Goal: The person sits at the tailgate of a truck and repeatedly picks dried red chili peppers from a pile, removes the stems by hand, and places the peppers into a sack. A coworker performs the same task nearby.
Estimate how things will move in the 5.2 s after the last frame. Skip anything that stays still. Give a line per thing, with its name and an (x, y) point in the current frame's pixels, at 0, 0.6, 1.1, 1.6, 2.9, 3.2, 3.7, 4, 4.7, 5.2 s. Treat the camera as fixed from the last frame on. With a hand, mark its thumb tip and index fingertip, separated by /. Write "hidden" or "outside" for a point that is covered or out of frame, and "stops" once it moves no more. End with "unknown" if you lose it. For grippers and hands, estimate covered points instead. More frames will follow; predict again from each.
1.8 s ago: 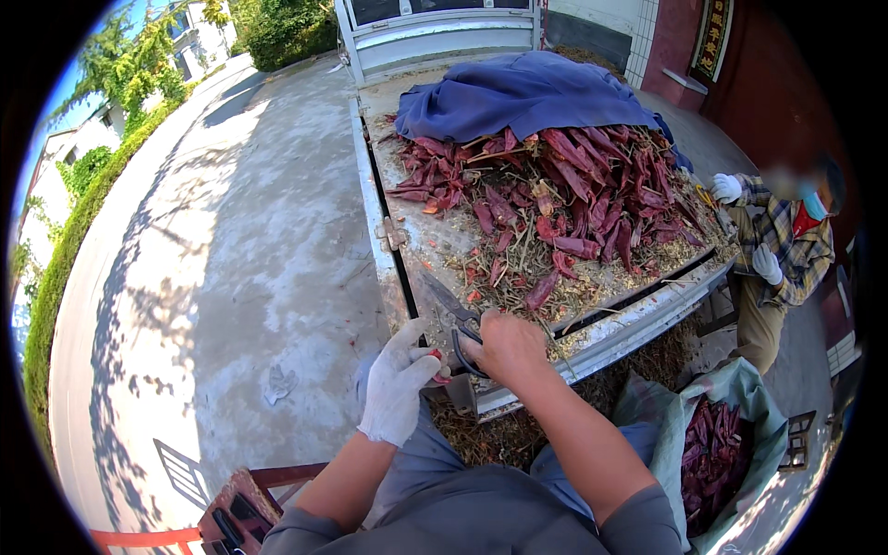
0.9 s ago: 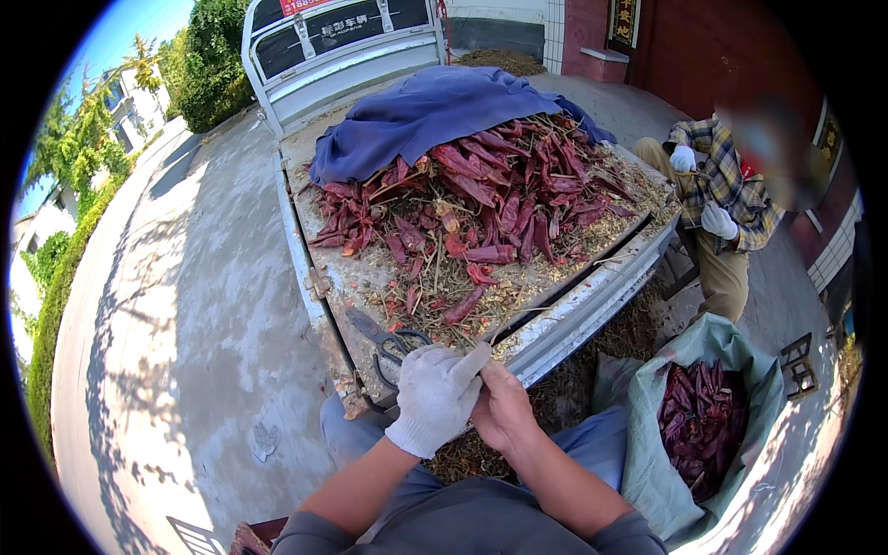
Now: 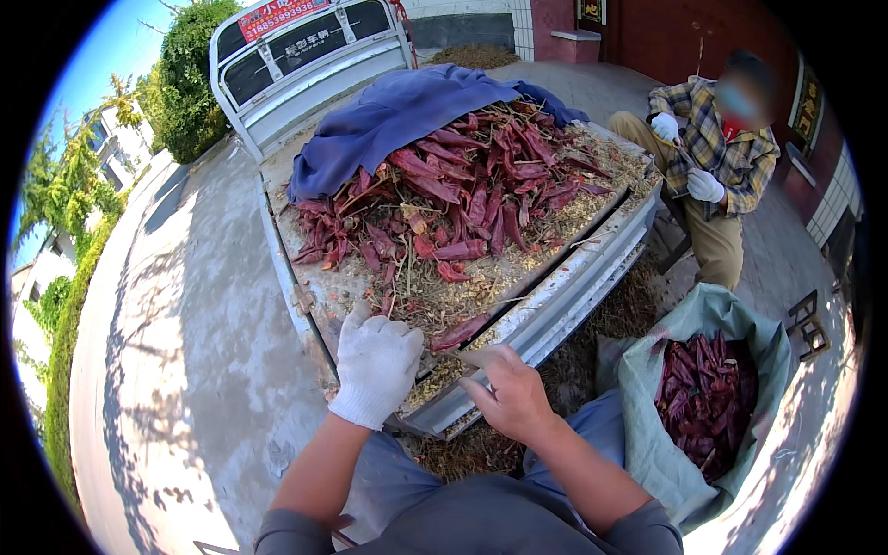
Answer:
long dried red chili: (458, 333) (463, 409) (473, 416) (510, 382) (495, 382) (537, 392) (701, 390) hidden hidden hidden
short dried red chili: (452, 272) (452, 272) (452, 272) (452, 272) (452, 272) (452, 272) (452, 272) (478, 317) (497, 401) (493, 411)
left hand: (415, 349)/(413, 347) (448, 417)/(436, 412) (458, 426)/(445, 427) (462, 434)/(455, 424) (458, 395)/(454, 363) (466, 401)/(471, 381) (439, 278)/(449, 265) (453, 326)/(463, 313) (483, 423)/(474, 410) (471, 430)/(463, 421)
right hand: (463, 383)/(465, 355) (456, 425)/(468, 417) (473, 420)/(489, 418) (493, 393)/(504, 393) (469, 380)/(468, 384) (529, 384)/(525, 384) (692, 395)/(701, 382) (588, 391)/(592, 371) (500, 399)/(493, 406) (488, 427)/(493, 421)

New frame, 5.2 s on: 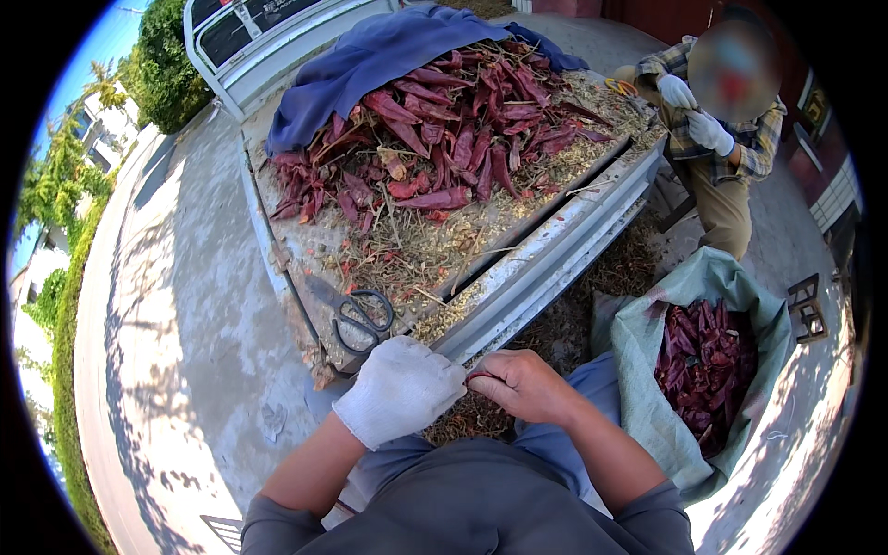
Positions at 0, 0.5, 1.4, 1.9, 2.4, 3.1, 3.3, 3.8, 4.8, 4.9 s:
dried red chili with stem: hidden hidden hidden hidden (351, 215) (451, 367) (454, 373) (511, 355) (517, 373) (528, 369)
left hand: (452, 395)/(442, 385) (465, 395)/(456, 393) (386, 242)/(392, 229) (377, 253)/(365, 257) (341, 233)/(339, 234) (437, 378)/(432, 366) (442, 391)/(439, 380) (450, 380)/(442, 381) (485, 390)/(475, 387) (481, 394)/(473, 392)
right hand: (470, 391)/(475, 385) (495, 360)/(489, 387) (698, 353)/(701, 342) (606, 375)/(624, 349) unknown

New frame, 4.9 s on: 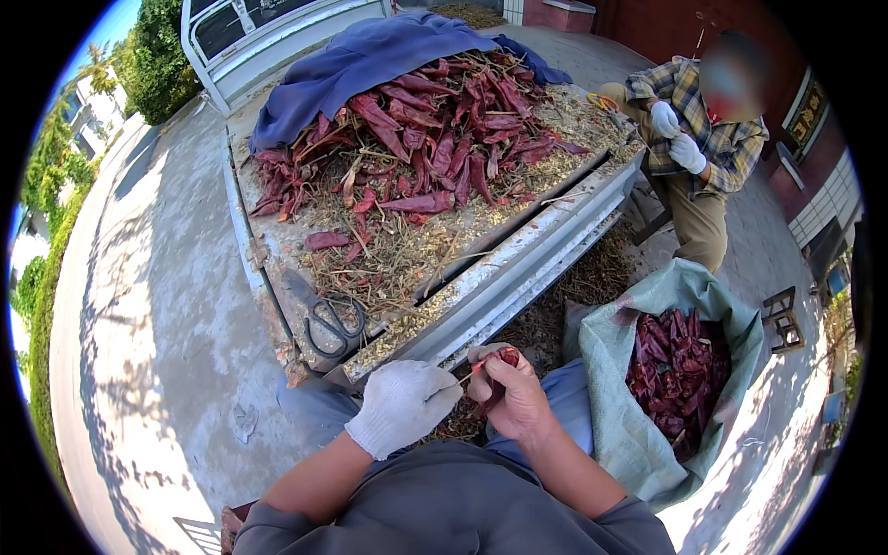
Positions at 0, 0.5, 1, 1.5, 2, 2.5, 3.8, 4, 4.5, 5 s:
flat purplish dried chili: (326, 241) (326, 241) (325, 234) (436, 371) (443, 390) (442, 390) (432, 305) (437, 309) (440, 308) (443, 316)
thin dried red chili: (352, 253) (352, 253) (352, 253) (352, 253) (352, 253) (352, 253) (419, 325) (424, 327) (435, 339) (444, 368)
small bright red chili: (361, 226) (361, 226) (361, 226) (361, 226) (361, 226) (361, 226) (361, 226) (361, 226) (408, 279) (424, 313)
left hand: (453, 396)/(445, 394) (308, 252)/(317, 234) (311, 256)/(314, 248) (417, 385)/(426, 353) (426, 394)/(431, 385) (409, 375)/(422, 373) (398, 345)/(390, 338) (385, 324)/(388, 312) (394, 292)/(398, 285) (395, 319)/(388, 318)
right hand: (487, 363)/(481, 359) (662, 355)/(673, 340) (555, 369)/(560, 349) (442, 378)/(442, 367) (436, 406)/(453, 394) (433, 398)/(450, 394) (408, 313)/(406, 322) (415, 317)/(417, 326) (427, 317)/(421, 318) (412, 324)/(416, 331)

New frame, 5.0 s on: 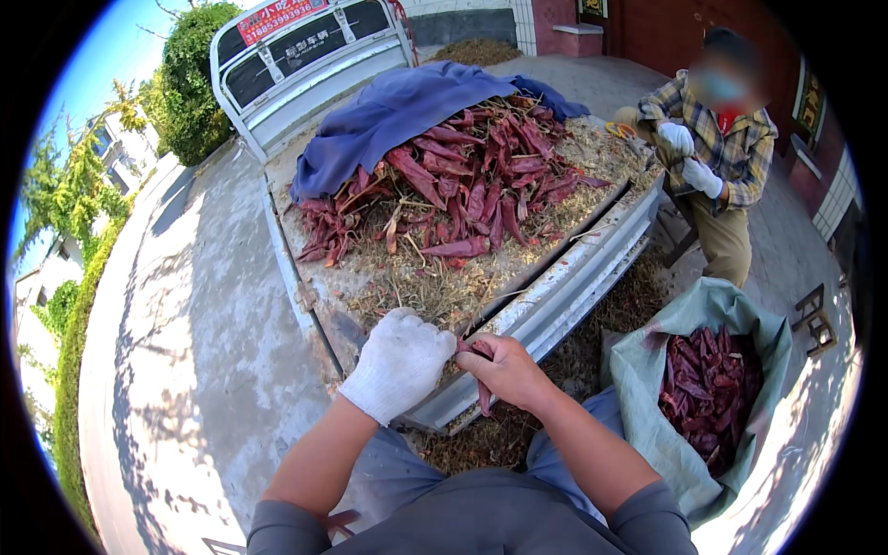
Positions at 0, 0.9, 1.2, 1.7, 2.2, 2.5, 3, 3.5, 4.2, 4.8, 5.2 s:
flat purplish dried chili: (481, 350) (488, 409) (515, 408) (513, 416) (506, 436) (511, 436) (701, 368) hidden hidden hidden hidden
thin dried red chili: (484, 395) (485, 452) (514, 451) (514, 455) (518, 463) (520, 468) hidden hidden hidden hidden hidden
small bright red chili: (465, 347) (469, 405) (500, 404) (487, 409) hidden hidden hidden hidden hidden hidden hidden
stubby red chili: hidden (456, 408) (430, 408) (478, 422) (480, 434) (482, 438) hidden hidden hidden hidden hidden
large dried red chili: (459, 247) (459, 247) (459, 247) (459, 247) (459, 247) (459, 247) (459, 247) (459, 247) (465, 391) (435, 419) (443, 440)
left hand: (439, 355)/(433, 355) (443, 379)/(449, 375) (417, 385)/(425, 380) (436, 411)/(438, 398) (459, 447)/(457, 438) (468, 456)/(460, 452) (449, 372)/(447, 362) (410, 266)/(409, 263) (471, 419)/(469, 375) (437, 429)/(438, 418) (450, 445)/(450, 433)
right hand: (455, 360)/(458, 365) (460, 417)/(457, 411) (484, 418)/(481, 417) (482, 430)/(484, 430) (486, 445)/(503, 440) (480, 457)/(487, 459) (680, 369)/(683, 365) (626, 393)/(629, 380) (460, 395)/(456, 399) (446, 426)/(452, 417) (455, 423)/(468, 441)

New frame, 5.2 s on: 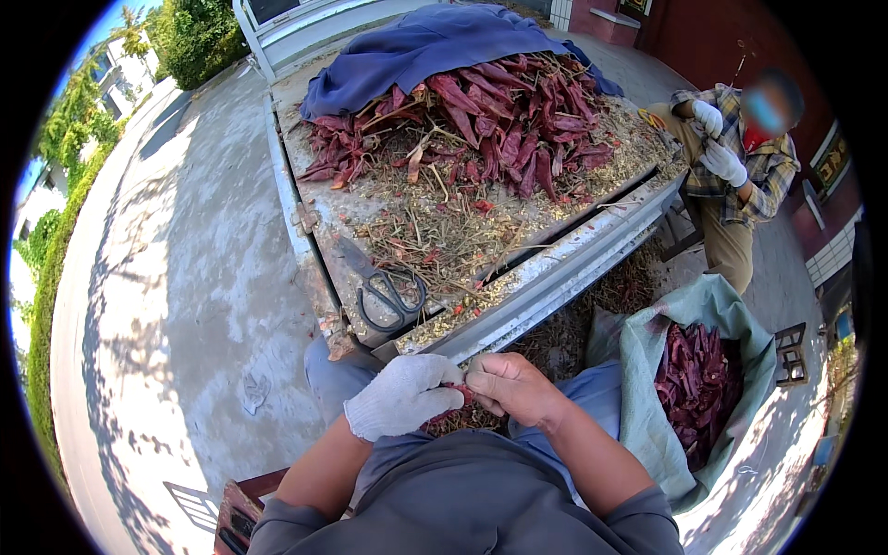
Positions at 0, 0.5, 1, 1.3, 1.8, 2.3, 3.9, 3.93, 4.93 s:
large dried red chili: (459, 394) (476, 367) hidden hidden hidden hidden hidden hidden hidden
slender dark red chili: hidden hidden hidden hidden (500, 264) (510, 327) (571, 268) (571, 261) (529, 300)
left hand: (455, 401)/(454, 387) (468, 371)/(474, 363) (513, 217)/(506, 196) (510, 195)/(496, 176) (475, 260)/(476, 253) (472, 337)/(470, 322) (518, 207)/(527, 199) (517, 203)/(526, 196) (491, 298)/(485, 288)
right hand: (465, 377)/(475, 397) (489, 377)/(487, 361) (686, 357)/(689, 347) (674, 378)/(674, 370) (563, 334)/(572, 307) (527, 342)/(528, 346) (555, 254)/(552, 253) (555, 247)/(552, 247) (512, 306)/(519, 305)

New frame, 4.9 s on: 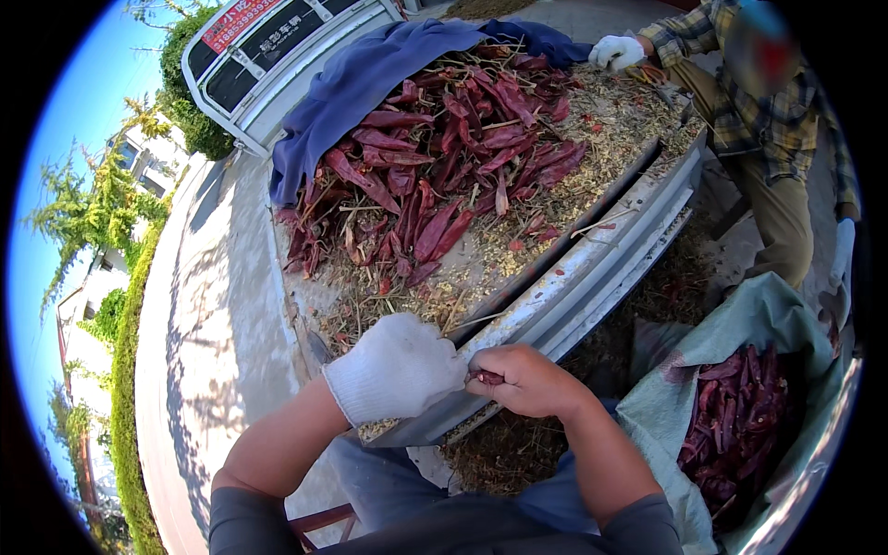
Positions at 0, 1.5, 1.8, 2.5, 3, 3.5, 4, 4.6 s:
slender dark red chili: (487, 376) (492, 372) (476, 387) (473, 394) (475, 387) (485, 381) (491, 365) (493, 387)
left hand: (438, 382)/(428, 373) (444, 419)/(434, 400) (452, 388)/(446, 375) (456, 397)/(446, 384) (447, 381)/(449, 385) (449, 396)/(449, 368) (476, 438)/(478, 431) (454, 407)/(462, 384)
right hand: (464, 387)/(479, 380) (465, 380)/(469, 367) (472, 388)/(474, 382) (476, 392)/(462, 378) (468, 387)/(461, 376) (462, 393)/(465, 382) (472, 375)/(479, 367) (470, 402)/(479, 414)

